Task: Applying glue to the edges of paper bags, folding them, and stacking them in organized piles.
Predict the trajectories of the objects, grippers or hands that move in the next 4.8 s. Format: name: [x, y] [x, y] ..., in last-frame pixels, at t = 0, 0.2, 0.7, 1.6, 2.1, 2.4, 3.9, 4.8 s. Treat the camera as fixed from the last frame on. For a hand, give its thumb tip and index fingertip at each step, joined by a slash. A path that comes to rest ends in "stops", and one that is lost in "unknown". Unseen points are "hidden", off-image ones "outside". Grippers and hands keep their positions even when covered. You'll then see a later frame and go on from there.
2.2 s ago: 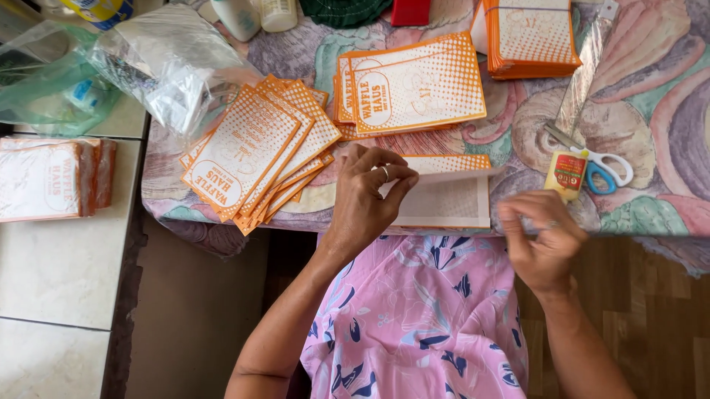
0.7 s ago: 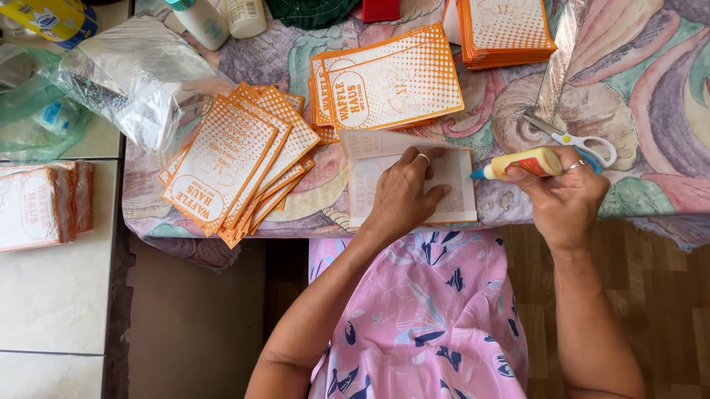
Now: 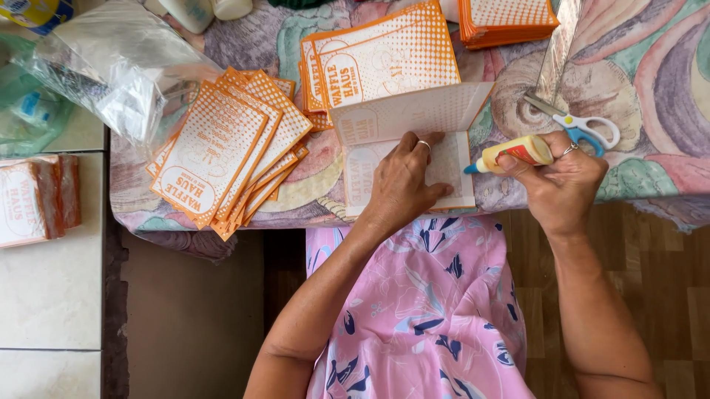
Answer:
yellow glue bottle with blue tip: [513, 154] [515, 179] [490, 195] [522, 158] [531, 143] stops
orange and white Waffle Haus paper bag: [408, 155] [408, 151] [404, 166] stops
left hand: [449, 190]/[437, 139] [449, 190]/[439, 139] [439, 166]/[441, 147] [432, 236]/[428, 237] [371, 219]/[378, 209] [367, 212]/[377, 200] [379, 197]/[375, 195] [332, 165]/[330, 126]
right hand: [499, 155]/[519, 153] [505, 179]/[525, 183] [484, 192]/[505, 198] [528, 143]/[553, 126] [473, 195]/[465, 196] [460, 205]/[448, 200] [455, 205]/[459, 141] [457, 206]/[459, 140]

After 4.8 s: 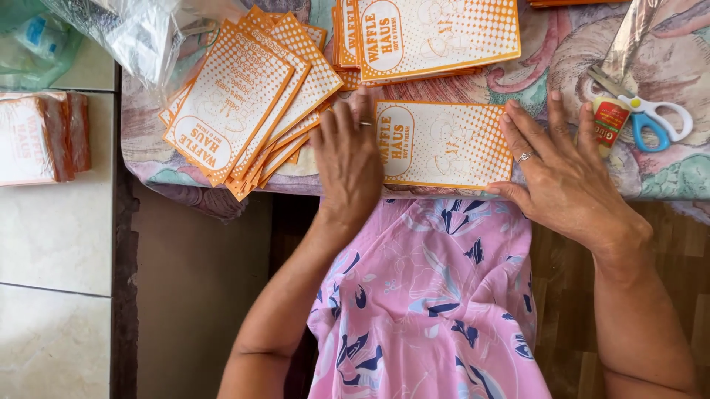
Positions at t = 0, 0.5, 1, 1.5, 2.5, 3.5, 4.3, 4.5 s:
orange and white Waffle Haus paper bag: [439, 145] [442, 145] [438, 146] [441, 166] [241, 118] stops
orange and white Waffle Haus paper bag: [438, 31] [438, 31] [438, 31] [438, 31] [450, 140] [460, 144] [449, 128] [449, 126]
left hand: [359, 132]/[362, 88] [506, 191]/[470, 112] [431, 204]/[402, 104] [416, 183]/[439, 149] [441, 184]/[437, 173] [438, 107]/[437, 107] [486, 128]/[502, 110] [483, 120]/[485, 112]
right hand: [492, 191]/[506, 117] [495, 223]/[503, 120] [476, 215]/[507, 121] [480, 87]/[489, 49] [535, 194]/[559, 140] [566, 169]/[523, 154] [569, 128]/[532, 111] [532, 166]/[528, 150]

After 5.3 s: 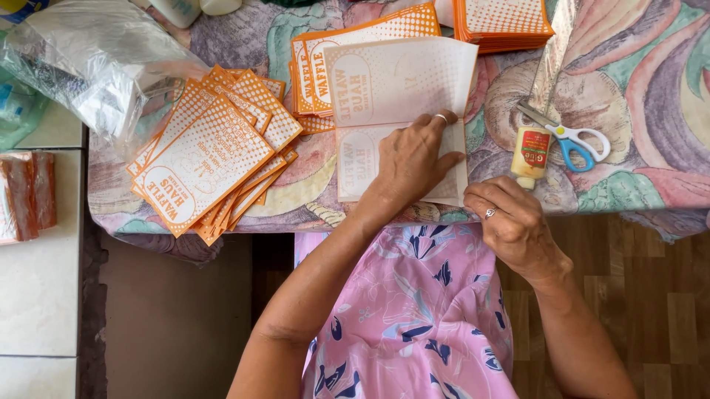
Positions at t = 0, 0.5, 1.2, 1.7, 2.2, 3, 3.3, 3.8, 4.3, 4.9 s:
yellow glue bottle with blue tip: [531, 153] [531, 153] [531, 153] [531, 153] [528, 158] [508, 145] [503, 121] [507, 173] [518, 185] [427, 195]
orange and white Waffle Haus paper bag: [403, 125] [403, 124] [400, 125] [401, 164] [402, 150] [402, 131] [401, 132] [400, 136] [400, 137] [398, 126]
left hand: [456, 157]/[451, 119] [453, 207]/[452, 121] [455, 216]/[451, 121] [462, 235]/[450, 143] [436, 182]/[426, 139] [448, 203]/[433, 123] [448, 208]/[433, 123] [442, 222]/[437, 125] [442, 196]/[431, 129] [412, 166]/[426, 135]
right hand: [466, 200]/[463, 207] [467, 177]/[467, 174] [462, 204]/[469, 184] [455, 232]/[452, 199] [515, 160]/[550, 167] [499, 149]/[520, 138] [498, 122]/[514, 116] [497, 173]/[517, 174] [513, 183]/[537, 184] [410, 198]/[425, 191]

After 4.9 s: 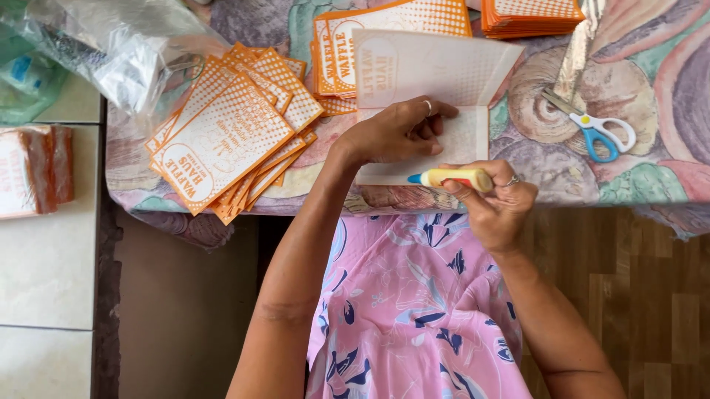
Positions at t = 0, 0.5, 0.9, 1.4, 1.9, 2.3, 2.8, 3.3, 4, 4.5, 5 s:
yellow glue bottle with blue tip: [455, 178] [435, 167] [555, 152] [557, 145] stops
orange and white Waffle Haus paper bag: [426, 109] [425, 107] [427, 140] [430, 140] [429, 138] [430, 138] [429, 137] [429, 138] [428, 140] stops
left hand: [438, 150]/[453, 119] [443, 128]/[452, 115] [461, 200]/[463, 201] [386, 180]/[389, 179] [388, 179]/[388, 180] [386, 177]/[387, 181] [382, 177]/[387, 180] [385, 177]/[387, 179] [385, 188]/[388, 182] [396, 179]/[385, 178] [487, 138]/[484, 115]
right hand: [436, 181]/[452, 174] [435, 168]/[450, 155] [558, 135]/[569, 115] [488, 174]/[481, 175] [485, 174]/[481, 177] [486, 172]/[483, 177] [484, 174]/[481, 179] [496, 179]/[486, 171] [478, 172]/[485, 179] [478, 185]/[485, 106] [488, 174]/[483, 108]

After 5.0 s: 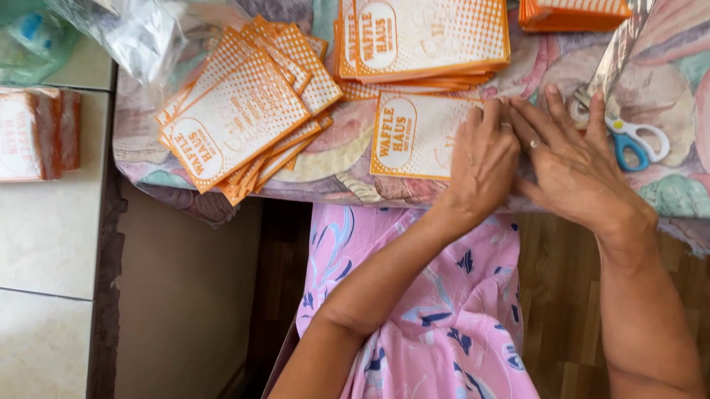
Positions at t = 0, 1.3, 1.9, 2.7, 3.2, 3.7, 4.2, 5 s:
yellow glue bottle with blue tip: [583, 153] [583, 153] [583, 153] [583, 153] [583, 153] [583, 153] [583, 153] outside
orange and white Waffle Haus paper bag: [440, 137] [440, 138] [441, 139] [247, 86] stops
orange and white Waffle Haus paper bag: [430, 31] [430, 31] [430, 31] [444, 143] [452, 139] [453, 135] [455, 137] [446, 116]
left hand: [507, 138]/[507, 114] [492, 150]/[453, 109] [485, 216]/[434, 111] [313, 93]/[298, 69] [424, 171]/[433, 163] [430, 164]/[420, 162] [467, 144]/[471, 139] [490, 138]/[485, 93]
right hand: [506, 177]/[508, 106] [495, 182]/[511, 101] [490, 137]/[515, 86] [465, 179]/[463, 172] [591, 177]/[583, 159] [575, 175]/[552, 177] [532, 189]/[483, 142] outside

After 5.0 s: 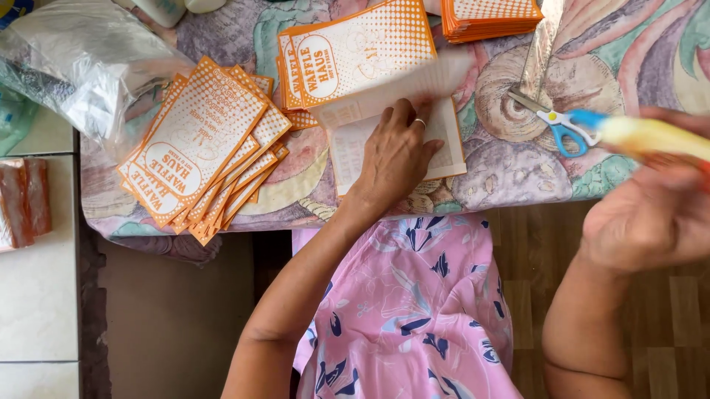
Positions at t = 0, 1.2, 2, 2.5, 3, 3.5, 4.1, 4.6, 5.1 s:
yellow glue bottle with blue tip: [655, 137] [492, 98] [492, 162] [366, 190] [515, 138] [506, 141] stops
orange and white Waffle Haus paper bag: [396, 131] [391, 127] [390, 124] [389, 114] [391, 134] [391, 150] stops
left hand: [440, 146]/[427, 106] [442, 166]/[423, 114] [436, 154]/[422, 119] [416, 118]/[410, 143] [424, 149]/[421, 124] [372, 206]/[375, 203] [354, 197]/[357, 188] [347, 199]/[356, 188] [381, 224]/[373, 193]
right hand: [643, 158]/[644, 171] [483, 95]/[505, 94] [488, 157]/[514, 159] [367, 188]/[384, 181] [516, 118]/[541, 102] [482, 165]/[479, 167] [449, 177]/[439, 178] [457, 178]/[441, 177] [457, 185]/[437, 148]

